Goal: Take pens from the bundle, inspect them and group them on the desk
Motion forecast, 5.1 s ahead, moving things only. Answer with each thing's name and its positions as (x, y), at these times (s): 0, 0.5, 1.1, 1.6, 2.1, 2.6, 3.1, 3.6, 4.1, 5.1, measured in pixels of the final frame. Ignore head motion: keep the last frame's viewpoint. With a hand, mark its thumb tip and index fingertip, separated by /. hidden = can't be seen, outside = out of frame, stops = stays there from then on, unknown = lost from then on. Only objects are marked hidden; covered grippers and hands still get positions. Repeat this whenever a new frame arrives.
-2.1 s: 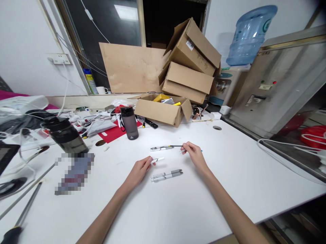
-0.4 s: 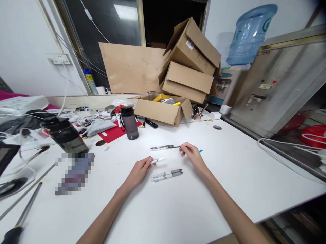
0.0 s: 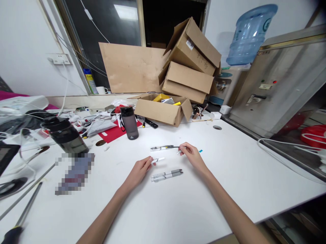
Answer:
thin black ink refill: (171, 147) (171, 147) (174, 145) (174, 147) (173, 151) (173, 151) (169, 155) (168, 157) (168, 158) (167, 154)
right hand: (181, 146)/(180, 150) (180, 147)/(180, 151) (184, 143)/(183, 151) (184, 143)/(183, 154) (182, 145)/(182, 156) (181, 145)/(182, 157) (178, 149)/(180, 159) (173, 156)/(173, 160) (173, 157)/(173, 161) (180, 149)/(179, 148)

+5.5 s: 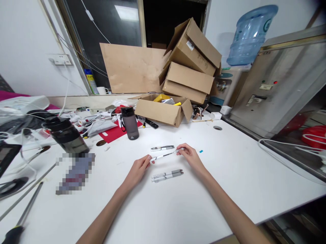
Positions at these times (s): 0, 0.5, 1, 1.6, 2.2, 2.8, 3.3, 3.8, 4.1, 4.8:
white pen with gray grip: (156, 158) (157, 158) (159, 160) (161, 160) (163, 162) stops
right hand: (179, 150)/(178, 149) (178, 151)/(176, 151) (173, 155)/(172, 154) (172, 157)/(171, 157) (172, 157)/(171, 158) stops

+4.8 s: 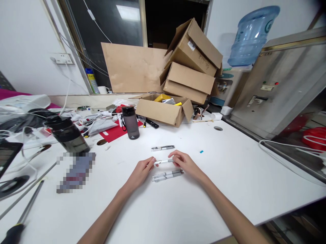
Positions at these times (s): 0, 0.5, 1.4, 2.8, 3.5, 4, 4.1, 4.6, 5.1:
white pen with gray grip: (165, 161) (165, 161) (155, 169) (187, 151) (190, 151) stops
left hand: (156, 158)/(157, 169) (157, 160)/(155, 170) (156, 156)/(158, 162) (155, 159)/(154, 169) (157, 165)/(155, 175) stops
right hand: (173, 157)/(169, 159) (173, 157)/(170, 158) (170, 162)/(166, 164) (196, 138)/(194, 140) (198, 139)/(199, 140) (200, 139)/(201, 139) stops

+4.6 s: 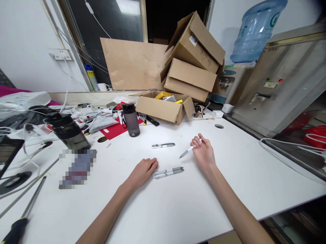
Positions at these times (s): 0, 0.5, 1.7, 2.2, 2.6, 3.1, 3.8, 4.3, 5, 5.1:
white pen with gray grip: (190, 148) (191, 149) (169, 155) (167, 157) (166, 165) (166, 168) stops
left hand: (157, 162)/(155, 171) (157, 162)/(155, 171) (161, 159)/(163, 157) (157, 156)/(158, 159) (157, 167)/(157, 168) (156, 169)/(157, 171) (156, 169)/(156, 170) (156, 169)/(156, 170) (148, 154)/(148, 149) (147, 152)/(148, 148)
right hand: (201, 137)/(202, 137) (201, 137)/(203, 138) (172, 158)/(169, 155) (176, 153)/(174, 155) (175, 162)/(173, 163) (175, 166)/(173, 167) (174, 165)/(173, 165) (174, 165)/(172, 166) (180, 153)/(178, 148) (179, 153)/(177, 147)

